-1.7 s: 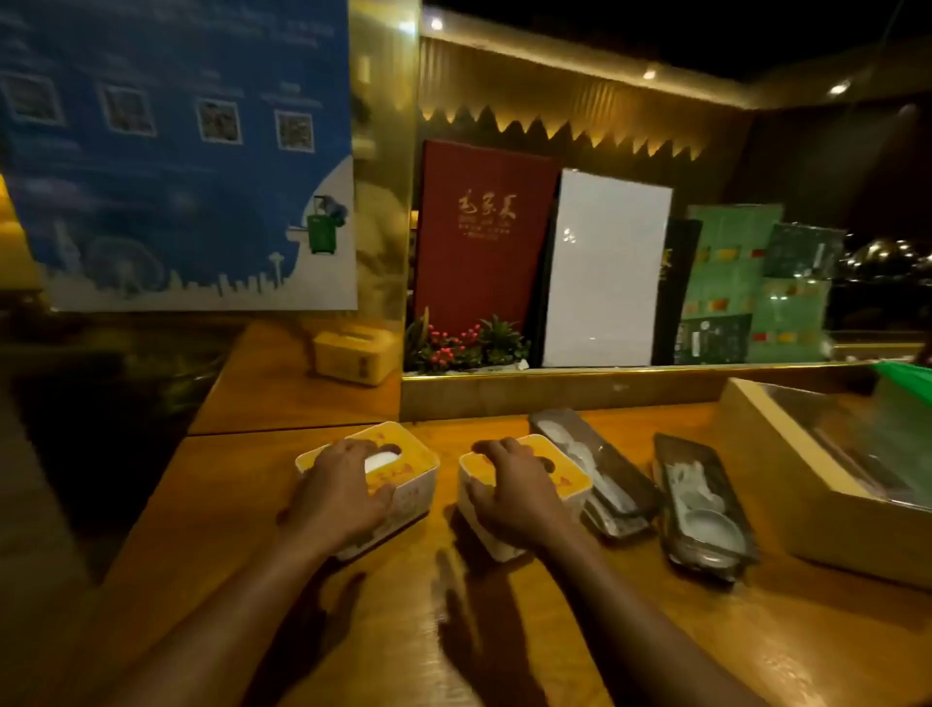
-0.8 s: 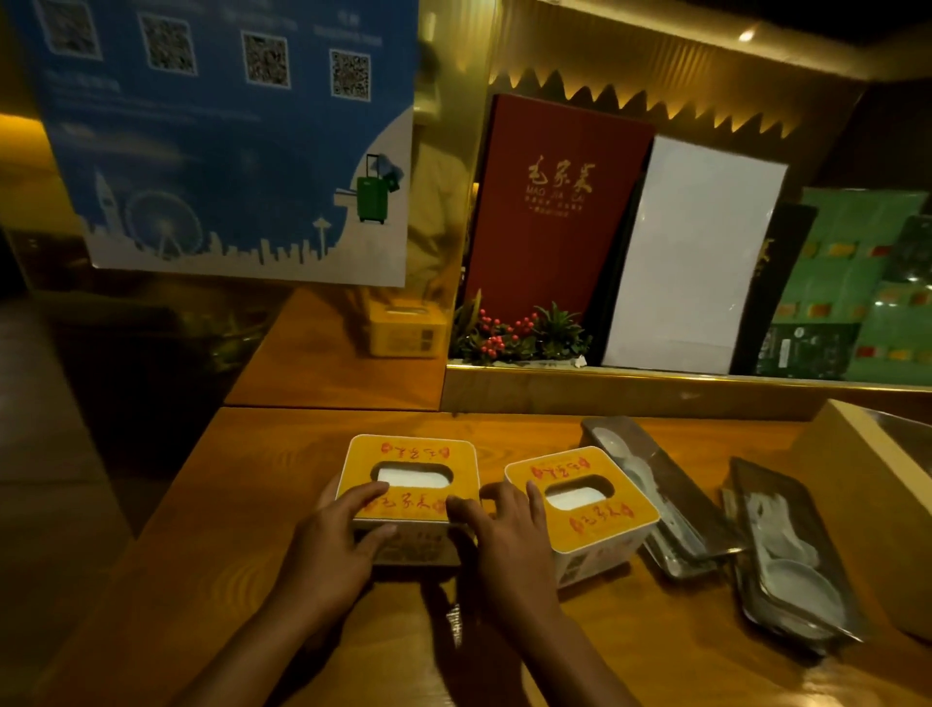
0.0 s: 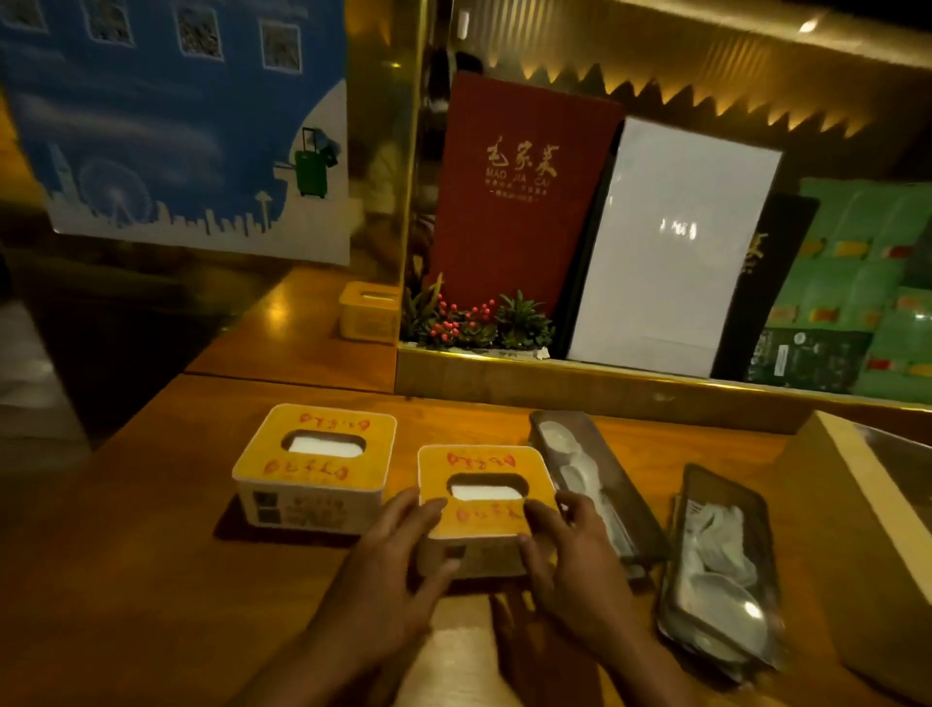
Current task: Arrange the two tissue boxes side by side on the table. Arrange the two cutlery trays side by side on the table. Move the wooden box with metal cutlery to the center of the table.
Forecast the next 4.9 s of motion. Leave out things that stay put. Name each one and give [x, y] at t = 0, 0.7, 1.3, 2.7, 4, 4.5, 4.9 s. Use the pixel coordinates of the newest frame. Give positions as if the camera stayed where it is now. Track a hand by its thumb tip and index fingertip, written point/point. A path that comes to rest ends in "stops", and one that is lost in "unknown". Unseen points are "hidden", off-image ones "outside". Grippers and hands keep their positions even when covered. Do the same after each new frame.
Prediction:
grey cutlery tray with spoons and small cup: [597, 484] [599, 502] [593, 517] [683, 519] stops
wooden cutlery box with clear lid: [869, 547] [869, 547] [869, 547] [869, 547] [870, 536] [837, 524] [817, 514]
left hand: [455, 554]/[444, 484] [455, 573]/[444, 519] outside/[620, 648] [767, 655]/[777, 624] outside outside/[905, 535] [880, 551]/[839, 502]
right hand: [520, 534]/[526, 497] [590, 571]/[605, 506] [614, 633]/[630, 557] [812, 681]/[779, 611] outside outside outside

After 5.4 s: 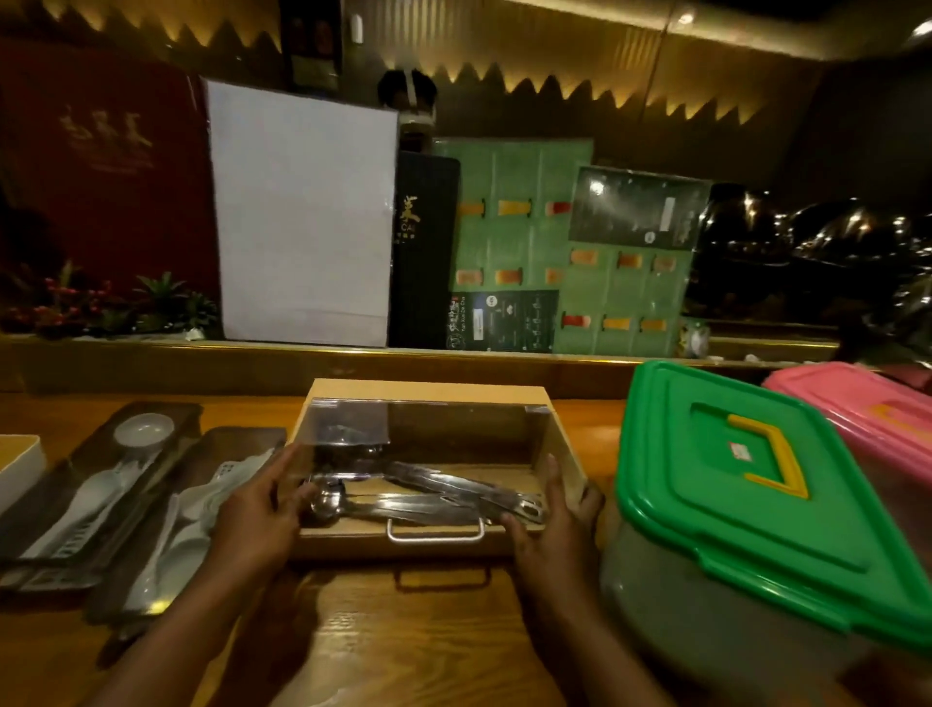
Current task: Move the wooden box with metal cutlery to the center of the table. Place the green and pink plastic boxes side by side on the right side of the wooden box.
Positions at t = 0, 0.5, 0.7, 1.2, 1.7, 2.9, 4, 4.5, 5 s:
wooden cutlery box with clear lid: [430, 466] [411, 474] [407, 475] [623, 413] stops
plastic box with green lid: [757, 510] [757, 510] [757, 510] [757, 532] [723, 497] [626, 483] stops
plastic box with pink lid: [866, 430] [866, 430] [866, 430] [866, 430] [866, 430] outside [875, 441] [840, 429] [904, 434]
left hand: [311, 480]/[299, 434] [303, 484]/[282, 438] [300, 487]/[291, 444] [680, 506]/[632, 445] [783, 540]/[720, 509] outside [896, 439]/[882, 410] [871, 425]/[842, 395] outside/[907, 374]
right hand: [500, 513]/[555, 453] [509, 527]/[546, 458] [507, 556]/[553, 457] [876, 614]/[882, 545] outside/[883, 487] outside outside outside outside

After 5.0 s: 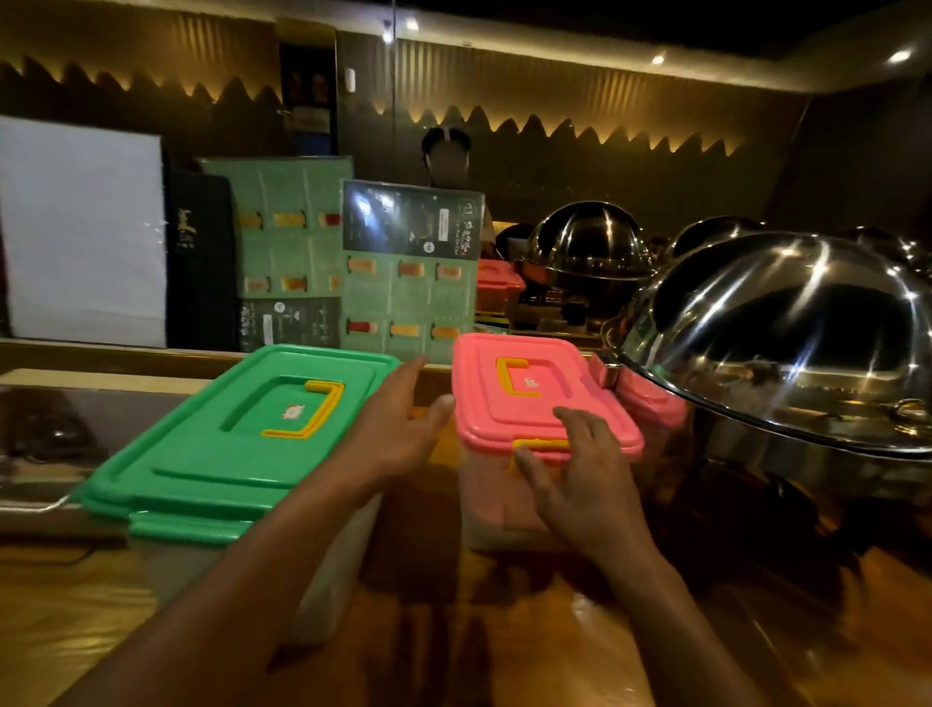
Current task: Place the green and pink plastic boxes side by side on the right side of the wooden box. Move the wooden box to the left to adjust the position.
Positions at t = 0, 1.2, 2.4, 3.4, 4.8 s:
wooden cutlery box with clear lid: [73, 445] [73, 445] [73, 445] [65, 453] [191, 457]
plastic box with green lid: [255, 466] [365, 442] [385, 424] [415, 427] [415, 427]
left hand: [451, 395]/[425, 351] [287, 422]/[274, 387] [226, 400]/[206, 361] outside [34, 469]/[33, 402]
right hand: [522, 448]/[555, 412] [337, 477]/[409, 431] [319, 443]/[354, 420] [140, 483]/[186, 438] [235, 487]/[260, 439]

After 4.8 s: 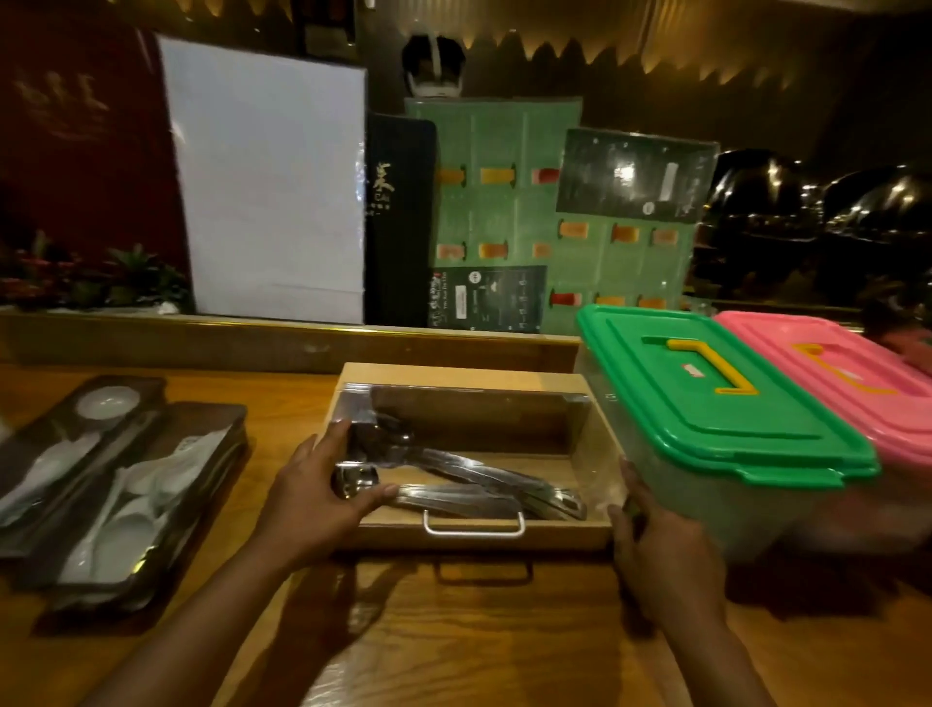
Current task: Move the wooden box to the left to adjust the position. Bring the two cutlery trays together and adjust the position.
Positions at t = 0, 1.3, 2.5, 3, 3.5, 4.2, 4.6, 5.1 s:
grey cutlery tray with spoons and small cup: [61, 459] [61, 459] [61, 459] [61, 459] [80, 463] [196, 475] [212, 470] [202, 471]
grey cutlery tray with spoons and saucer: [146, 500] [186, 498] [280, 474] stops
wooden cutlery box with clear lid: [473, 456] [510, 460] stops
left hand: [395, 490]/[352, 410] [177, 514]/[160, 449] [262, 486]/[246, 433] [147, 473]/[160, 434] outside [132, 467]/[147, 426] [152, 467]/[165, 427] [153, 469]/[158, 425]
right hand: [611, 503]/[627, 449] [170, 581]/[201, 508] [255, 584]/[285, 528] [84, 571]/[113, 532] outside/[46, 488] [101, 558]/[161, 506] [121, 549]/[176, 501] [119, 562]/[155, 503]

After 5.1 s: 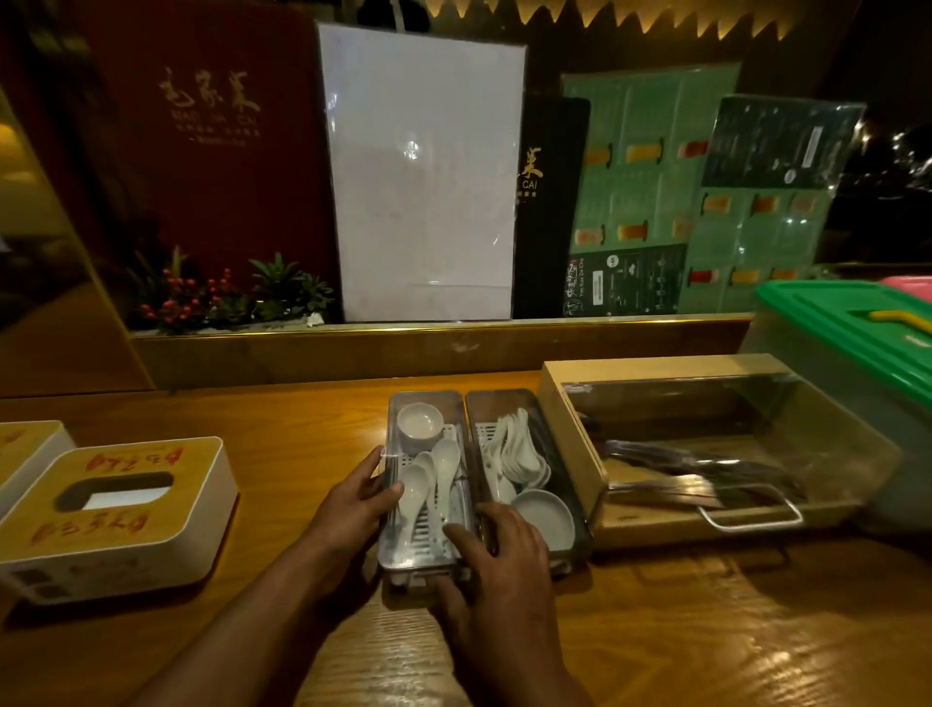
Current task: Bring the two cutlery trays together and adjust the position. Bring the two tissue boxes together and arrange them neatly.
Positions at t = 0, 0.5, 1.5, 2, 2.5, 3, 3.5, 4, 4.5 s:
white tissue box with yellow lid: [26, 455] [26, 455] [26, 455] [26, 455] [26, 455] [26, 455] [26, 455] [39, 489] [187, 458]
white tissue box with yellow lid: [116, 515] [116, 515] [116, 515] [203, 483] [312, 443] [326, 430] stops
left hand: [403, 487]/[393, 441] [408, 485]/[414, 458] [167, 497]/[182, 454] [97, 516]/[113, 468] [240, 462]/[249, 426] [260, 446]/[268, 413] [190, 441]/[199, 399] outside [46, 467]/[36, 425]
right hand: [432, 586]/[446, 523] [443, 593]/[445, 533] [168, 572]/[210, 492] [203, 519]/[251, 459] [317, 467]/[354, 426] [340, 455]/[374, 416] [255, 462]/[286, 423] outside [105, 483]/[161, 449]

